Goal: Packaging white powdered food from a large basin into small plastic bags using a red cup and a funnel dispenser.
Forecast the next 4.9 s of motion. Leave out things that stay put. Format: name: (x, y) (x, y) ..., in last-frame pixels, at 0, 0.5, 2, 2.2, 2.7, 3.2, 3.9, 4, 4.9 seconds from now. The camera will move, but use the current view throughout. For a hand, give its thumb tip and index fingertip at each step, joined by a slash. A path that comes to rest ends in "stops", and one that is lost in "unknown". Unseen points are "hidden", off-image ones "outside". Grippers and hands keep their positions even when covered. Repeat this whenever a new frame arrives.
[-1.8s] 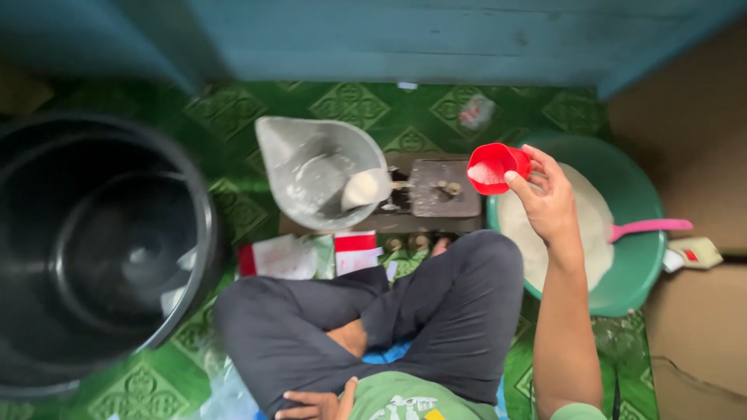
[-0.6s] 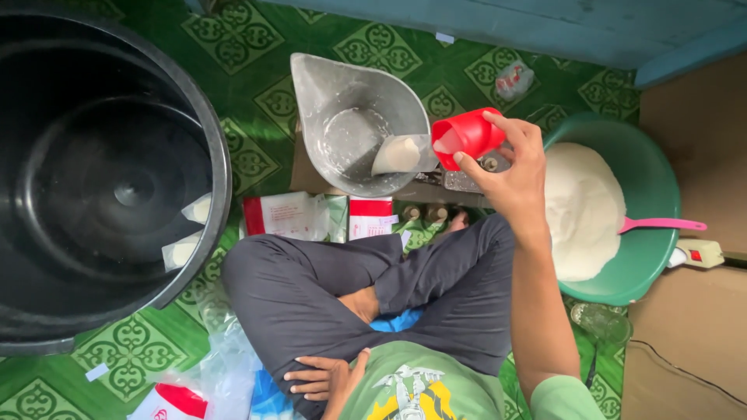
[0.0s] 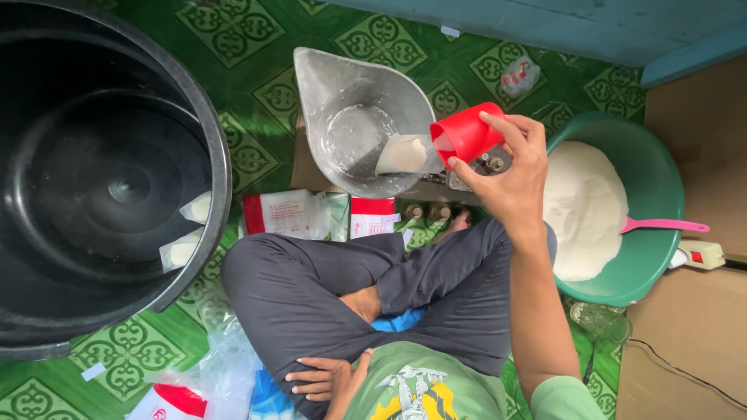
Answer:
left hand: (367, 345)/(307, 356) (363, 348)/(303, 360) (340, 233)/(339, 237) (341, 232)/(340, 236) stops
right hand: (457, 162)/(488, 116) (453, 166)/(482, 120) (455, 156)/(491, 109) (450, 158)/(487, 108) (442, 157)/(478, 108) stops

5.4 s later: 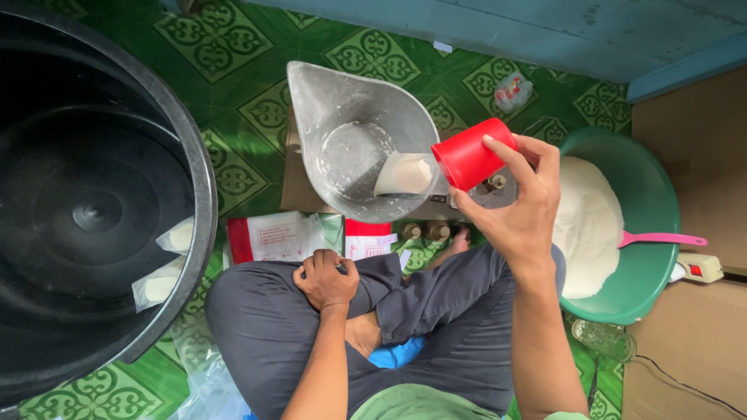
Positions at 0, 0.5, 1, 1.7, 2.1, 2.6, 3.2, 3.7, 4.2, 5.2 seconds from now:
red plastic cup: (473, 154) (474, 155) (475, 156) (473, 157) (474, 163) (530, 178) (586, 230) (552, 230) (571, 246) (571, 246)
small clear bag of white powder: (406, 174) (406, 174) (406, 174) (406, 174) (406, 174) (406, 174) (406, 174) (406, 174) (406, 174) (380, 164)
left hand: (338, 257)/(340, 265) (338, 258)/(339, 264) (338, 258)/(340, 264) (338, 258)/(340, 264) (338, 258)/(339, 264) (342, 260)/(342, 263) (332, 259)/(333, 263) (329, 261)/(329, 263) (331, 263)/(331, 266) (325, 261)/(321, 262)
right hand: (450, 189)/(488, 139) (449, 189)/(485, 140) (449, 190)/(487, 140) (451, 189)/(489, 138) (469, 186)/(506, 138) (554, 191)/(591, 159) (608, 236)/(650, 217) (597, 238)/(618, 228) (501, 217)/(512, 195) (399, 144)/(403, 148)

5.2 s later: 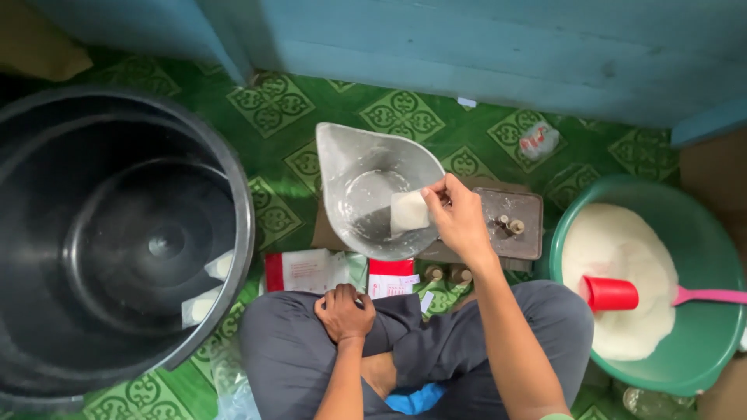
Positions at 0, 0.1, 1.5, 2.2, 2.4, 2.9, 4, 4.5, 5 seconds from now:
small clear bag of white powder: (411, 211) (402, 213) (410, 407) outside outside outside (451, 413) stops
left hand: (359, 295)/(356, 296) (357, 297)/(357, 301) outside/(399, 394) outside outside outside outside outside outside
right hand: (427, 195)/(430, 199) (417, 198)/(418, 199) (440, 404)/(438, 400) (461, 386)/(429, 381) (448, 377)/(440, 389) (447, 375)/(445, 394) (452, 364)/(446, 381) (451, 364)/(446, 378) (447, 362)/(442, 376)

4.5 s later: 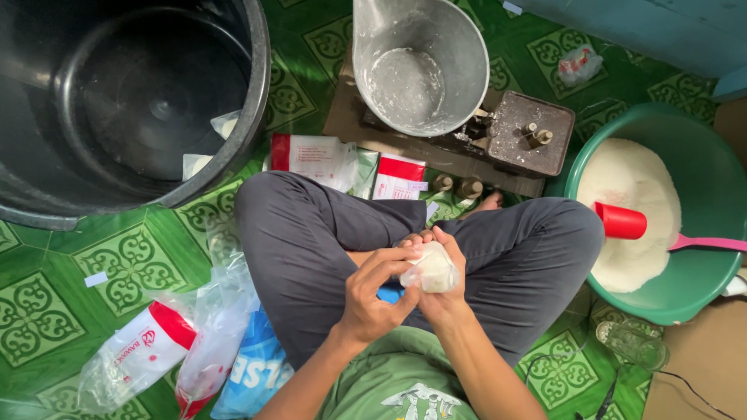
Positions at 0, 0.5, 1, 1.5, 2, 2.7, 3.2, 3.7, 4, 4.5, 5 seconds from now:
small clear bag of white powder: (431, 270) (434, 267) (427, 260) (425, 258) (431, 251) (451, 75) (438, 44) (442, 49) (449, 56) (451, 70) (450, 72)
left hand: (420, 276)/(415, 273) (427, 276)/(420, 260) (423, 268)/(419, 252) (440, 292)/(435, 286) (432, 263)/(428, 268) (467, 80)/(461, 95) (450, 32)/(450, 34) (451, 40)/(450, 46) (463, 57)/(460, 63) (465, 79)/(461, 54) (459, 95)/(461, 66)
right hand: (438, 228)/(430, 239) (433, 229)/(426, 238) (428, 229)/(425, 236) (432, 228)/(424, 234) (439, 227)/(424, 233) (395, 222)/(385, 220) (393, 218)/(383, 217) (389, 214)/(379, 214) (389, 211)/(380, 209) stops

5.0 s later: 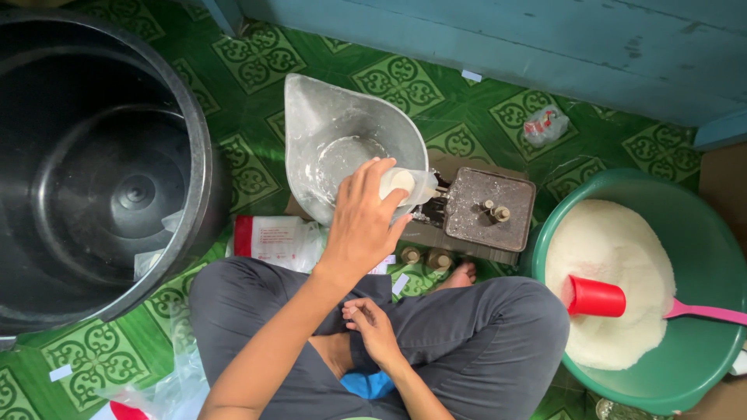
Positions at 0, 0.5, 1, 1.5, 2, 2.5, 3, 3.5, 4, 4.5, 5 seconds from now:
red plastic cup: (595, 297) (595, 297) (595, 297) (595, 297) (584, 283) (619, 293) (621, 296) (620, 248) (531, 189) (485, 169) (486, 165)
left hand: (404, 219)/(403, 194) (419, 239)/(418, 233) outside outside outside outside outside outside outside outside outside
right hand: (353, 309)/(345, 307) (352, 312)/(345, 305) (367, 324)/(362, 317) (596, 298)/(614, 279) (600, 290)/(655, 300) (649, 309)/(689, 312) (671, 314)/(684, 313) (675, 268)/(683, 263) (526, 212)/(568, 188) (450, 200)/(503, 161) (444, 194)/(498, 154)

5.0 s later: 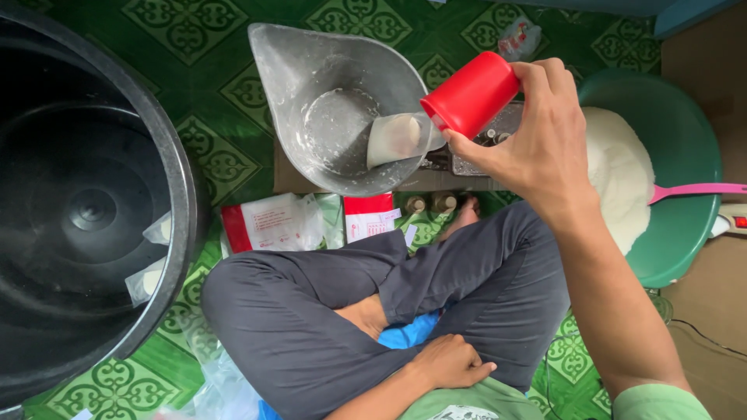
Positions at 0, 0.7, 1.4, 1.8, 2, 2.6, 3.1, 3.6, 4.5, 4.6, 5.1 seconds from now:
red plastic cup: (470, 96) (473, 95) (472, 95) (466, 95) (467, 93) (475, 95) (478, 97) (473, 97) (492, 110) (500, 113) (572, 140)
right hand: (456, 129)/(509, 68) (463, 123)/(513, 72) (457, 126)/(511, 72) (446, 128)/(504, 70) (444, 125)/(503, 67) (462, 117)/(513, 80) (468, 118)/(516, 83) (454, 126)/(509, 76) (506, 121)/(525, 104) (515, 124)/(534, 107) (606, 151)/(612, 137)

